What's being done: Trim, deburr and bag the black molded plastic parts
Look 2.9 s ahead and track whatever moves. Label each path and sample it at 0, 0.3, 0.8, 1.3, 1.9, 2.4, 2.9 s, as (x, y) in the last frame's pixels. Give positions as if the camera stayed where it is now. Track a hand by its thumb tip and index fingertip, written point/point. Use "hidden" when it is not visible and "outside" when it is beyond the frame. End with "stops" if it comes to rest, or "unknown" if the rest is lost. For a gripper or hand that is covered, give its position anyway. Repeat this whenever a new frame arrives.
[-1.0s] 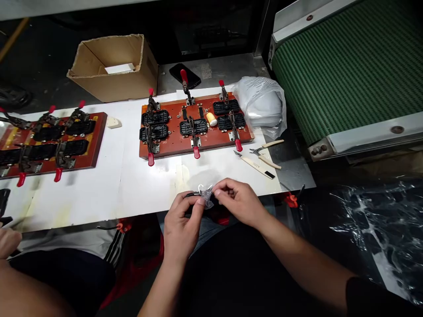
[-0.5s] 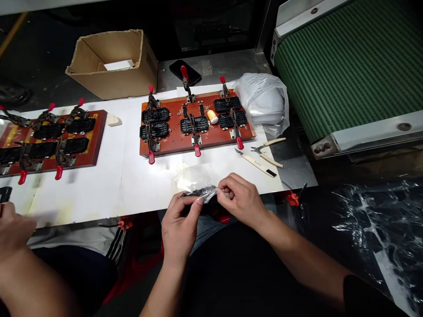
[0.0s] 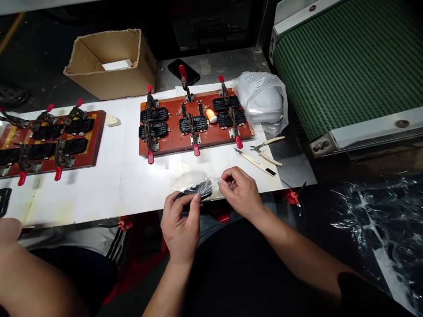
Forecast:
black molded plastic part: (194, 194) (201, 196) (206, 202) (202, 207) (198, 200) (210, 194) (213, 194)
small clear plastic bag: (200, 186) (205, 185) (206, 187) (203, 188) (199, 196) (209, 191) (209, 198)
left hand: (196, 199)/(196, 197) (203, 200)/(202, 198) (206, 207)/(199, 198) (205, 214)/(198, 209) (193, 207)/(189, 204) (196, 208)/(201, 193) (212, 214)/(193, 193)
right hand: (221, 181)/(222, 182) (220, 177)/(221, 175) (219, 186)/(212, 183) (219, 197)/(209, 184) (207, 213)/(203, 213) (211, 205)/(209, 205) (213, 220)/(212, 220)

